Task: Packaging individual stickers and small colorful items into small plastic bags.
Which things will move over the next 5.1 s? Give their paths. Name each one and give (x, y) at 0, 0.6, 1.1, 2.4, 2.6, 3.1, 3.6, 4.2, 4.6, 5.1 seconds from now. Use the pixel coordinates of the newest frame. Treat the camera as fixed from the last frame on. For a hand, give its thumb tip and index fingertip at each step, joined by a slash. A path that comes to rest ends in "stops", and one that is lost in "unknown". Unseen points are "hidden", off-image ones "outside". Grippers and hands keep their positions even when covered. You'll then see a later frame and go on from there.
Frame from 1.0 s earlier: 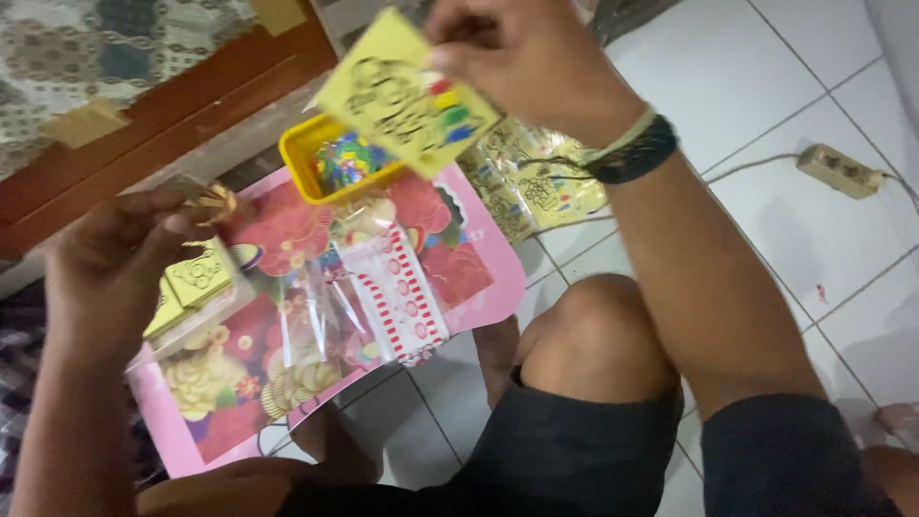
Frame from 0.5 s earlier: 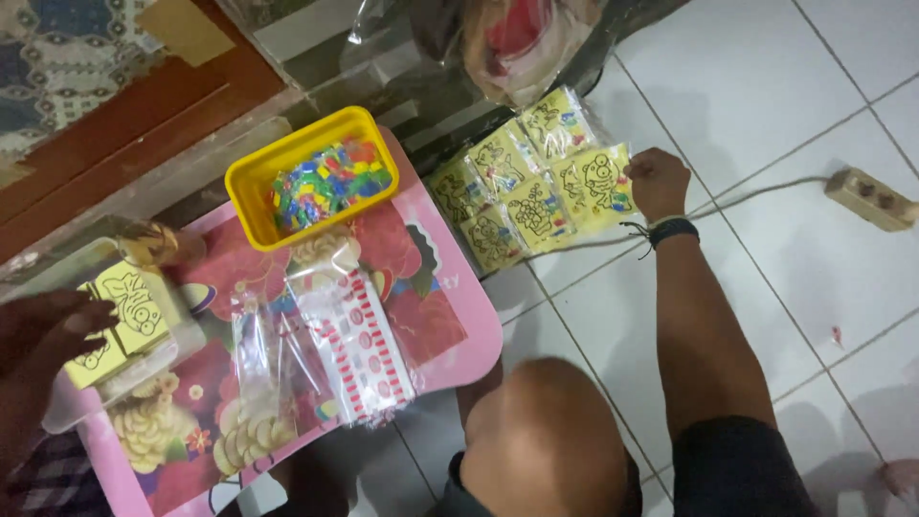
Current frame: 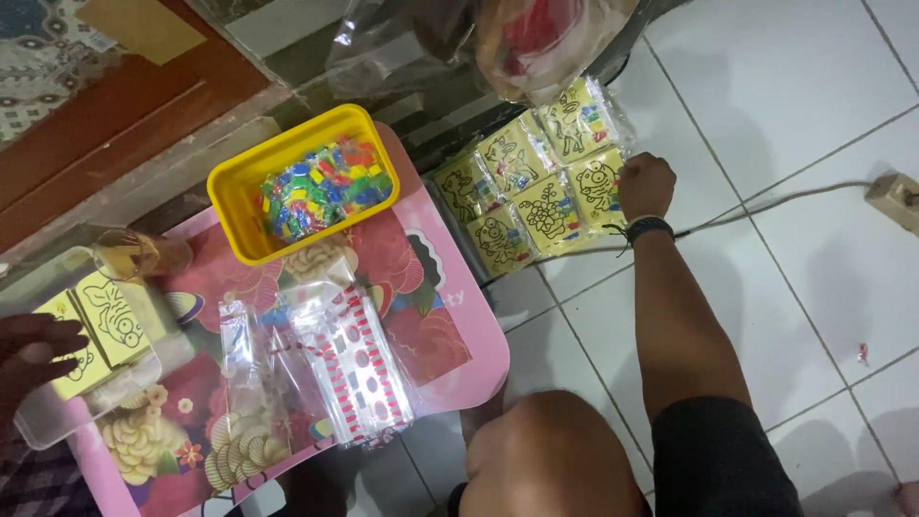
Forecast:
bagged yellow sticker with colorful pieces: (600, 188) (575, 166) stops
small clear plastic bag: (253, 366) (253, 366) (271, 341) (85, 287) (108, 301) (129, 305) (29, 319) (72, 313) (104, 301) (39, 304)
left hand: (56, 356)/(61, 321) (72, 380)/(67, 351) (141, 393)/(135, 341) (58, 372)/(40, 335) (74, 373)/(81, 339) (64, 343)/(39, 332) outside outside (66, 389)/outside (2, 400)/outside
right hand: (632, 174)/(628, 168) (513, 100)/(517, 86) (263, 315)/(257, 299) (52, 329)/(30, 287) (59, 315)/(45, 295) (84, 330)/(67, 318) outside/(4, 342) (56, 386)/(58, 355) (121, 332)/(107, 329) (31, 332)/outside

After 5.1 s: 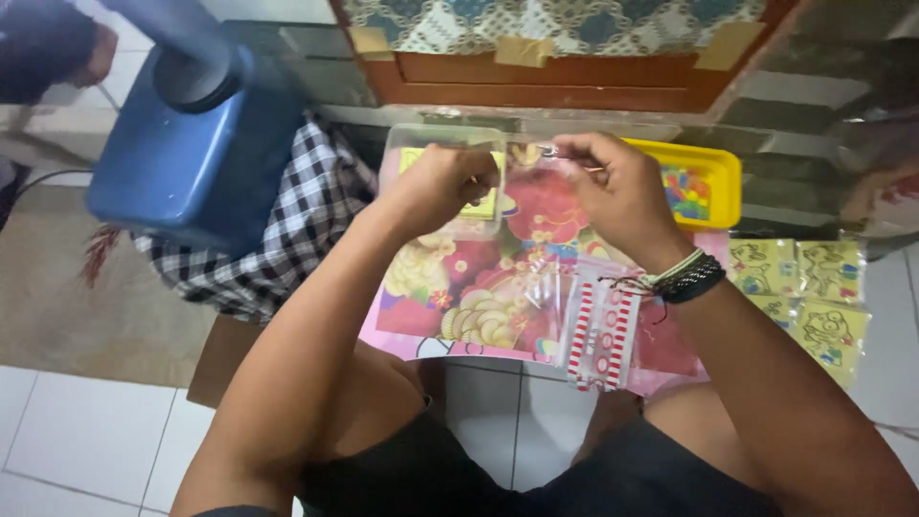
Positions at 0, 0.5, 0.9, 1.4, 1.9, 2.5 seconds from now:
small clear plastic bag: (526, 161) (384, 144) (369, 139) (374, 133) (429, 126) (542, 181)
yellow cartoon sticker card: (412, 161) (412, 161) (414, 169) (422, 163) (482, 136) (641, 130)
left hand: (483, 195)/(482, 193) (372, 198)/(377, 192) (361, 192)/(365, 187) (369, 187)/(373, 182) (414, 172)/(416, 168) (520, 201)/(531, 191)
right hand: (564, 174)/(553, 152) (463, 197)/(461, 194) (447, 205)/(453, 196) (452, 181)/(447, 169) (529, 153)/(529, 128) (658, 138)/(663, 128)

